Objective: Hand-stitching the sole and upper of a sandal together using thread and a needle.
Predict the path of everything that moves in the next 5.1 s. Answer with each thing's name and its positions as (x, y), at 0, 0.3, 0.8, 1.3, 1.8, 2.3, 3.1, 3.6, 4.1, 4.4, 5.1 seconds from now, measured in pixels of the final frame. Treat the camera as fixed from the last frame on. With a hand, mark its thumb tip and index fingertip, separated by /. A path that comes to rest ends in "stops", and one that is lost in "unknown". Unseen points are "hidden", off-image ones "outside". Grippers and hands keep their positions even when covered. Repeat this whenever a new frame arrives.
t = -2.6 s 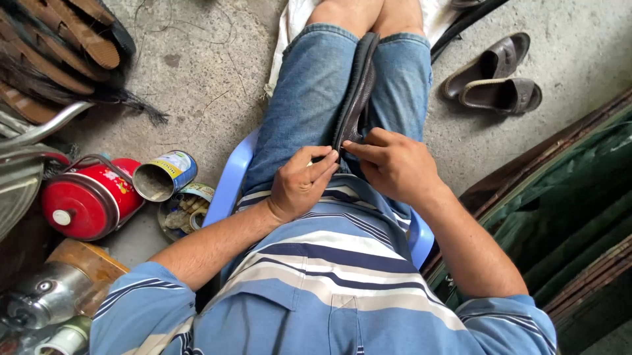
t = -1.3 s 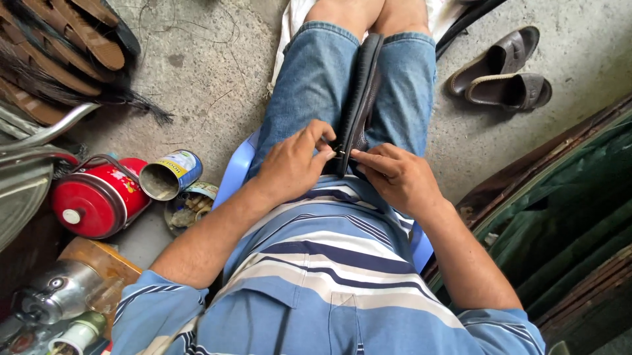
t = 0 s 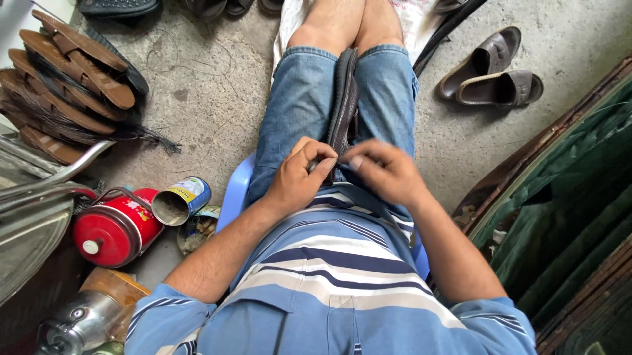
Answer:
dark brown sandal with black sole: (343, 108) (345, 105) (344, 108) (342, 113) (342, 109) (342, 111) (339, 108) (339, 107) (338, 103) (341, 106) (345, 129)
metal stitching needle: hidden (348, 165) (355, 165) (362, 166) (352, 149) (351, 152) (332, 156) (332, 156) (333, 157) (333, 157) (338, 179)
white-handled awl: (312, 166) (308, 166) (306, 168) (298, 175) hidden hidden (308, 180) (307, 182) (307, 174) (307, 180) (306, 198)
thin stitching thread: hidden hidden hidden (456, 162) (516, 154) (522, 159) hidden hidden hidden hidden (610, 189)
left hand: (332, 161)/(335, 154) (332, 176)/(336, 173) (330, 178)/(334, 175) (312, 172)/(323, 147) (302, 217)/(307, 225) (313, 168)/(320, 152) (330, 177)/(322, 159) (329, 174)/(324, 159) (329, 177)/(331, 159) (330, 179)/(335, 161) (327, 214)/(331, 210)
right hand: (350, 161)/(344, 153) (348, 173)/(353, 169) (595, 131)/(595, 110) (360, 170)/(357, 157) (340, 146)/(338, 140) (338, 150)/(338, 144) (354, 160)/(336, 152) (359, 161)/(336, 153) (354, 159)/(336, 152) (351, 165)/(342, 158) (354, 191)/(346, 182)

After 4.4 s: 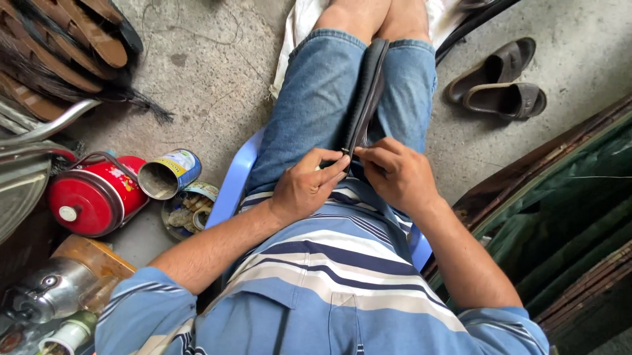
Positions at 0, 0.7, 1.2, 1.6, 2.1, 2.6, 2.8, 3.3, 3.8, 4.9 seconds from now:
dark brown sandal with black sole: (365, 99) (366, 124) (370, 127) (366, 125) (353, 121) (359, 121) (362, 116) (360, 116) (358, 116) (357, 123)
metal stitching needle: (348, 151) (351, 175) (345, 181) (342, 183) (334, 173) hidden hidden hidden hidden (370, 176)
white-handled awl: (319, 172) (317, 192) (316, 206) (313, 203) hidden hidden hidden (319, 174) (312, 172) (301, 185)
thin stitching thread: hidden (630, 220) outside (578, 219) (524, 207) (378, 173) (372, 171) (354, 175) hidden (323, 181)
left hand: (342, 174)/(350, 156) (339, 211)/(344, 207) (343, 213)/(347, 207) (340, 207)/(346, 200) (321, 183)/(316, 168) (324, 181)/(353, 167) (347, 190)/(357, 158) (344, 176)/(347, 169) (332, 193)/(336, 190) (318, 204)/(329, 164)
right hand: (365, 162)/(358, 154) (365, 189)/(359, 178) (360, 196)/(352, 185) (358, 199)/(349, 188) (351, 189)/(343, 176) (427, 203)/(402, 178) (412, 198)/(389, 179) (366, 174)/(361, 171) (393, 188)/(393, 196) (358, 175)/(359, 171)

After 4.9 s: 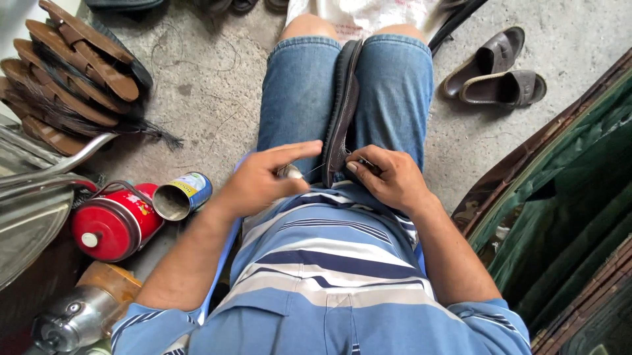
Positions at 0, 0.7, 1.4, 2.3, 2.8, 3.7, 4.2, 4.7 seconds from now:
metal stitching needle: (361, 162) (339, 161) hidden (329, 159) (329, 162) (337, 177) (341, 185) (345, 174)
white-handled awl: (291, 173) (193, 115) hidden hidden hidden (316, 173) (304, 167) (299, 166)
thin stitching thread: (314, 170) hidden hidden (313, 169) (323, 163) hidden hidden (383, 166)
left hand: (310, 189)/(317, 151) (252, 119)/(245, 103) (330, 176)/(332, 165) (288, 178)/(292, 173) (324, 175)/(326, 154) (339, 172)/(341, 167) (328, 187)/(330, 181) (325, 184)/(329, 178)
right hand: (350, 161)/(350, 158) (362, 172)/(344, 157) (365, 173)/(340, 159) (352, 170)/(342, 163) (352, 174)/(337, 164) (352, 178)/(345, 156) (352, 184)/(354, 187) (610, 142)/(603, 133)

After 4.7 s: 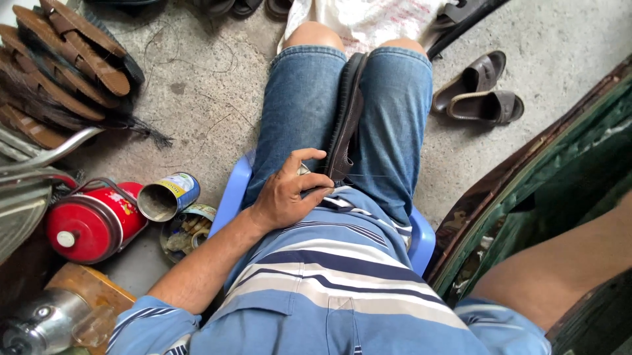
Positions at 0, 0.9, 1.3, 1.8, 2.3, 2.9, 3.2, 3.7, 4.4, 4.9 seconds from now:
metal stitching needle: (347, 180) (357, 159) (359, 167) (336, 164) (334, 162) (331, 160) (330, 159) (330, 160) hidden hidden
white-handled awl: (303, 171) (294, 173) (289, 164) (282, 152) (302, 190) (305, 178) (301, 179) hidden hidden hidden
thin stitching thread: (380, 175) (337, 173) (314, 173) (533, 177) (517, 168) (519, 167) (509, 177) (451, 181) (364, 161) (358, 154)
left hand: (328, 189)/(332, 183) (322, 186)/(321, 149) (301, 164)/(311, 149) (325, 184)/(326, 159) (326, 183)/(328, 166) (326, 185)/(334, 166) (325, 184)/(332, 166) (321, 177)/(329, 172) (337, 181)/(342, 156) (345, 172)/(348, 165)
right hand: (588, 161)/(580, 153) (347, 154)/(344, 153) (350, 170)/(345, 160) (361, 173)/(342, 162) (362, 173)/(337, 159) (355, 168)/(341, 162) (346, 168)/(342, 163) (351, 174)/(340, 164) (402, 183)/(377, 156) (359, 183)/(353, 155)

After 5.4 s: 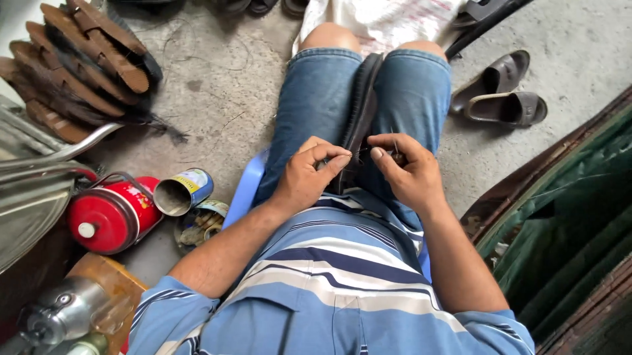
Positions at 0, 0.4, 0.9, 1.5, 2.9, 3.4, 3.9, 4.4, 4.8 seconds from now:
metal stitching needle: (391, 153) (383, 164) (381, 163) hidden hidden (373, 162) (368, 165) (353, 161) (348, 159)
white-handled awl: (322, 164) (322, 166) (322, 168) (321, 172) hidden hidden hidden (292, 135) hidden
thin stitching thread: (363, 149) (358, 158) (354, 156) (351, 169) (386, 175) (558, 179) (561, 180) (553, 176) (547, 174)
left hand: (346, 158)/(347, 152) (350, 162)/(354, 153) (346, 161)/(350, 152) (342, 167)/(346, 164) (332, 182)/(342, 171) (307, 196)/(315, 203) (322, 175)/(333, 159) (325, 167)/(329, 150) (339, 178)/(343, 163)
right hand: (377, 150)/(371, 139) (360, 158)/(359, 156) (359, 159)/(357, 150) (362, 173)/(360, 177) (452, 167)/(447, 146) (366, 159)/(365, 154) (363, 159)/(358, 152) (375, 172)/(359, 160) (376, 170)/(354, 157)

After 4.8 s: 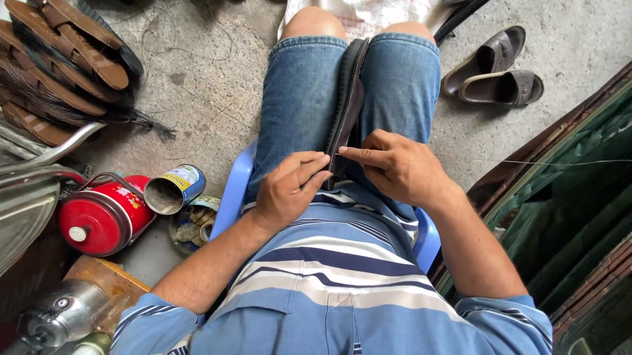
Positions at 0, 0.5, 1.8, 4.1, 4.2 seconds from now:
thin stitching thread: (543, 163) (538, 165) (521, 167) hidden (384, 164)
left hand: (329, 173)/(332, 158) (331, 175)/(335, 160) (318, 171)/(353, 153) (328, 184)/(335, 179) (321, 176)/(331, 165)
right hand: (367, 163)/(343, 151) (362, 171)/(340, 152) (373, 187)/(347, 159) (607, 162)/(608, 145) (528, 159)/(530, 140)

